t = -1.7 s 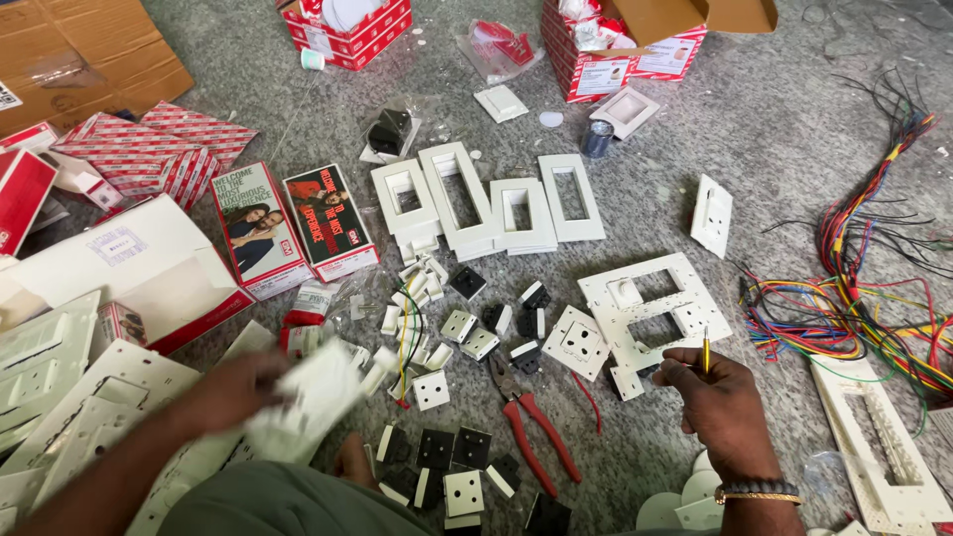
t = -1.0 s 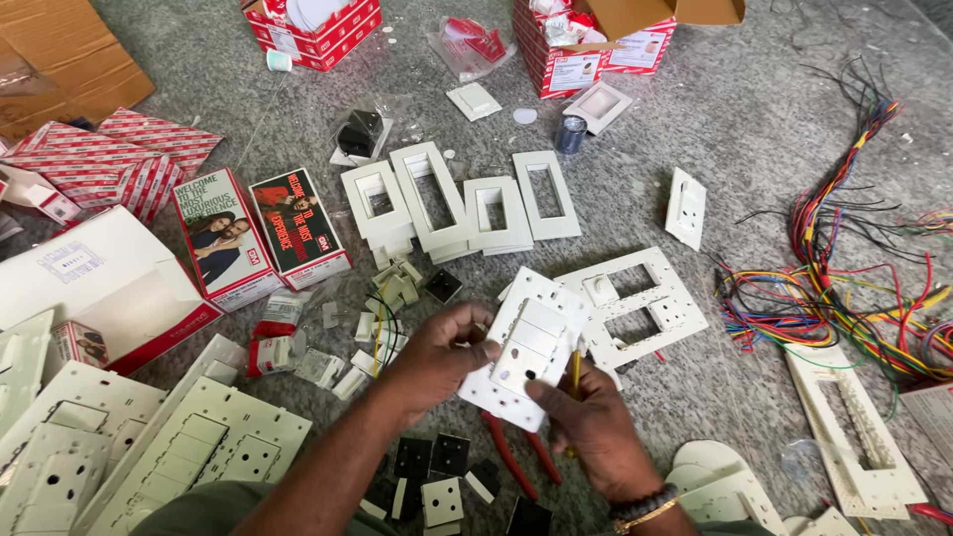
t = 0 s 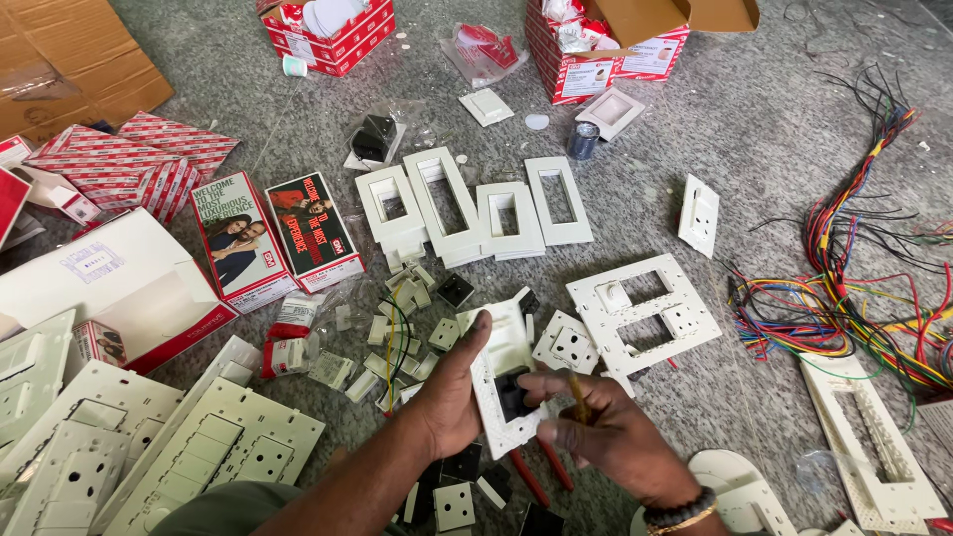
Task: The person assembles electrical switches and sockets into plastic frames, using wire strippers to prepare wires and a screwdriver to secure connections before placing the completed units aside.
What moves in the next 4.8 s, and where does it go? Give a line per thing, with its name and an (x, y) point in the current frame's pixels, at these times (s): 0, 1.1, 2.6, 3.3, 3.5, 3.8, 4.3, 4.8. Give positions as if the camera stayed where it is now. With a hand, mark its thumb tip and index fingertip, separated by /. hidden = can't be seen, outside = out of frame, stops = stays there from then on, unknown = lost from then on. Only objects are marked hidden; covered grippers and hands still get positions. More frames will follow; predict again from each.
small white switch and socket plate: (503, 377) hidden (751, 414) stops
large white two-row switchboard: (226, 462) (226, 462) (489, 340) (502, 377) (513, 405) (523, 414) (519, 413) (526, 425)
yellow screwdriver: (578, 396) (721, 392) (609, 410) (641, 371) (639, 368) (624, 372) (597, 392) (597, 387)
left hand: (471, 314)/(531, 346) (284, 357)/(260, 344) (380, 264)/(395, 274) (400, 287)/(425, 287) (440, 314)/(446, 327) (466, 344)/(465, 350) (500, 415)/(489, 364) (519, 411)/(528, 385)
right hand: (545, 426)/(530, 383) (711, 367)/(700, 366) (634, 355)/(585, 394) (607, 361)/(612, 378) (606, 376)/(614, 379) (597, 381)/(592, 390) (584, 395)/(589, 401) (599, 395)/(600, 377)

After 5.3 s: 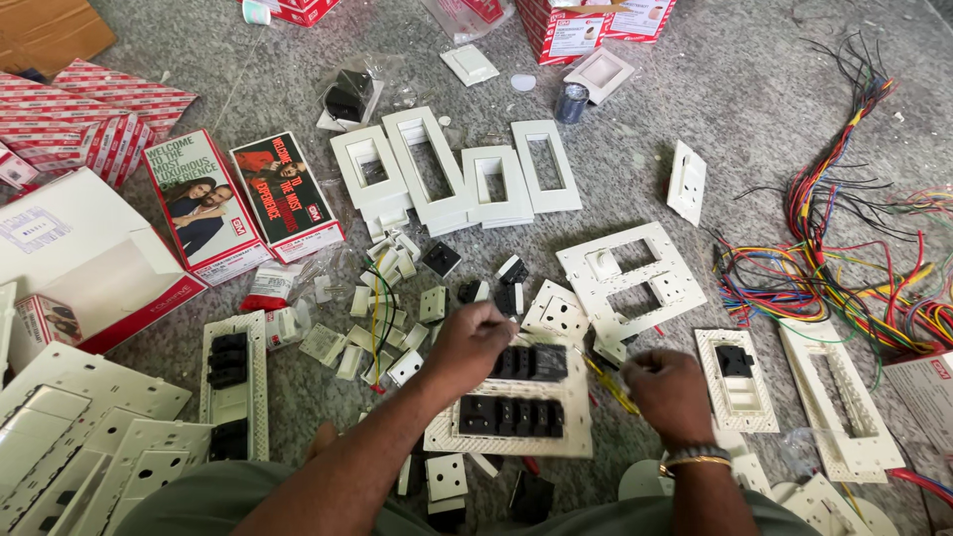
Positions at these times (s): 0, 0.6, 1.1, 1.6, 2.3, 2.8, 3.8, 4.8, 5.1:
large white two-row switchboard: (509, 393) (472, 382) (492, 392) (487, 395) (487, 400) stops
red-handled pliers: (530, 465) (509, 440) (578, 481) (550, 360) (542, 354) (556, 363) (538, 360) (630, 316) (630, 316)
left hand: (513, 328)/(509, 339) (490, 313)/(491, 312) (495, 319)/(499, 324) (501, 310)/(506, 317) (519, 324)/(511, 326) (532, 350)/(501, 342) (525, 343)/(500, 339) (536, 347)/(532, 349) (529, 356)/(523, 360)
right hand: (630, 362)/(634, 362) (500, 433)/(523, 425) (627, 485)/(629, 481) (563, 436)/(550, 372) (554, 439)/(542, 405) (580, 445)/(551, 399) (547, 436)/(530, 396) (540, 355)/(535, 342) (552, 349)/(547, 347)

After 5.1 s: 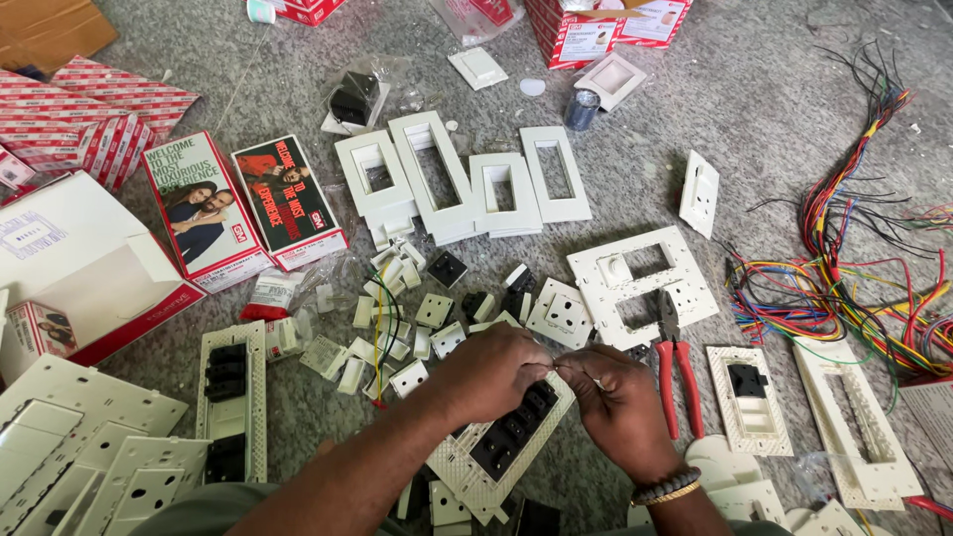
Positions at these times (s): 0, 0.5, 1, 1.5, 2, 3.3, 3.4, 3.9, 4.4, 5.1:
yellow screwdriver: hidden hidden hidden hidden hidden hidden (615, 408) (632, 374) (510, 364) (514, 362)
left hand: (540, 375)/(533, 380) (535, 372)/(524, 377) (538, 374)/(532, 370) (532, 370)/(525, 373) (538, 375)/(536, 370) (522, 360)/(518, 361) (518, 353)/(515, 350) (470, 383)/(477, 355) (481, 366)/(488, 352) (490, 372)/(492, 355)
right hand: (566, 370)/(561, 369) (556, 378)/(560, 389) (559, 382)/(561, 370) (555, 370)/(552, 372) (559, 368)/(561, 364) (605, 393)/(628, 402) (615, 427)/(625, 417) (614, 377)/(625, 362) (511, 368)/(518, 340) (508, 364)/(519, 357)

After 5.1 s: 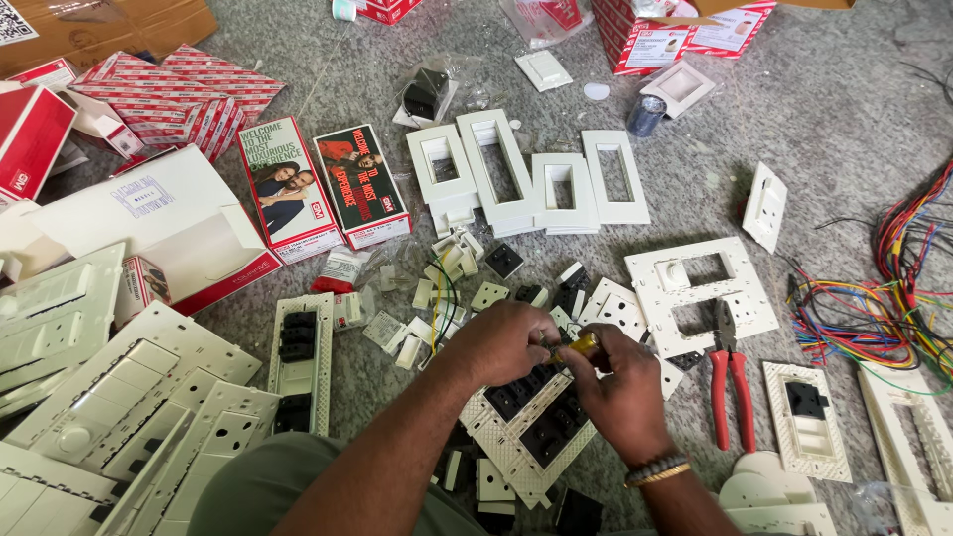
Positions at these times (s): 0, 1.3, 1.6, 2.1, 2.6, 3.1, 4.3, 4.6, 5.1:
left hand: (547, 357)/(550, 341) (566, 361)/(556, 352) (563, 366)/(554, 349) (563, 366)/(552, 349) (560, 362)/(554, 352) (572, 367)/(561, 351) (566, 370)/(541, 350) (570, 376)/(552, 350) (539, 346)/(535, 330)
right hand: (566, 351)/(576, 346) (566, 356)/(559, 323) (572, 351)/(567, 333) (571, 357)/(564, 321) (580, 351)/(574, 334) (568, 355)/(564, 323) (569, 358)/(571, 325) stops

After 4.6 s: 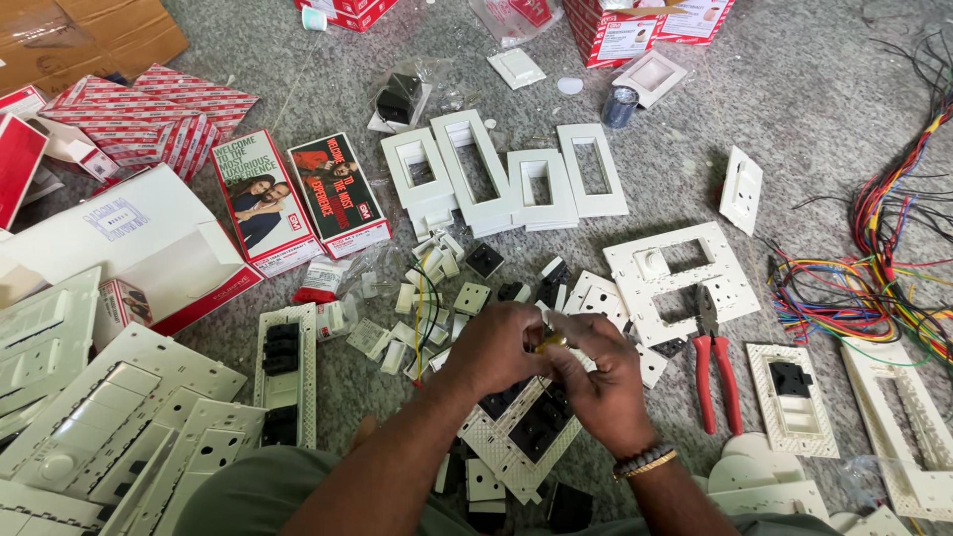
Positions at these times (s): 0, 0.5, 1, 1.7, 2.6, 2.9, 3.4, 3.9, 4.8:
yellow screwdriver: (546, 342) (554, 346) (604, 379) (554, 380) (582, 362) (581, 362) (585, 353) (599, 335) (559, 344)
left hand: (553, 370)/(534, 345) (520, 342)/(515, 326) (534, 376)/(532, 375) (508, 373)/(510, 376) (508, 355)/(510, 359) (506, 356)/(506, 357) (509, 361)/(505, 361) (499, 350)/(501, 355) (495, 358)/(498, 355)
right hand: (551, 351)/(547, 320) (557, 349)/(549, 324) (590, 396)/(582, 390) (536, 385)/(532, 390) (559, 368)/(561, 350) (555, 367)/(558, 352) (564, 357)/(564, 345) (594, 352)/(582, 309) (557, 348)/(555, 328)

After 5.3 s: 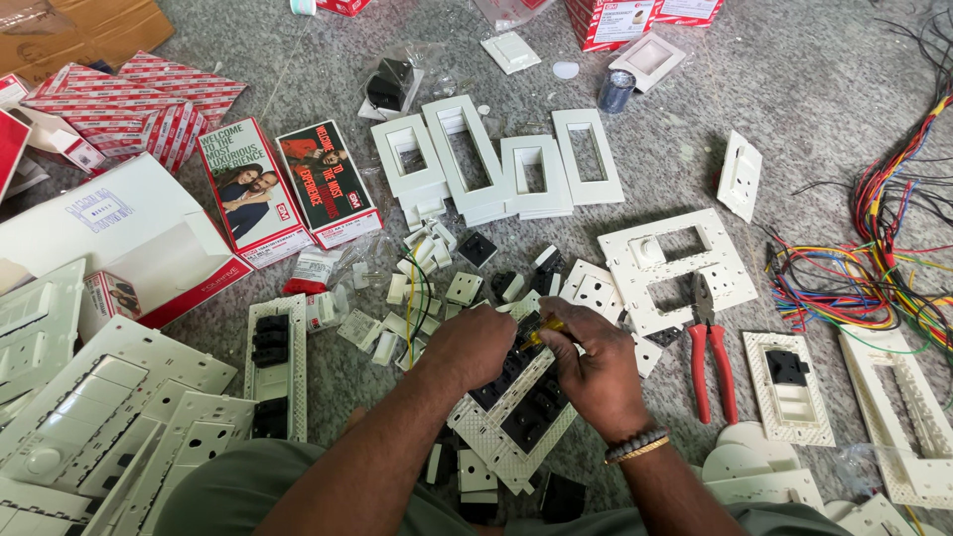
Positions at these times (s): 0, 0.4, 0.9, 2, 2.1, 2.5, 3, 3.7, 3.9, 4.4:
right hand: (543, 333)/(543, 308) (540, 331)/(536, 294) (534, 342)/(529, 321) (545, 333)/(529, 304) (519, 344)/(519, 318) (538, 342)/(528, 304) (541, 334)/(539, 297) (538, 332)/(528, 302) (540, 335)/(529, 303) (532, 342)/(536, 319)

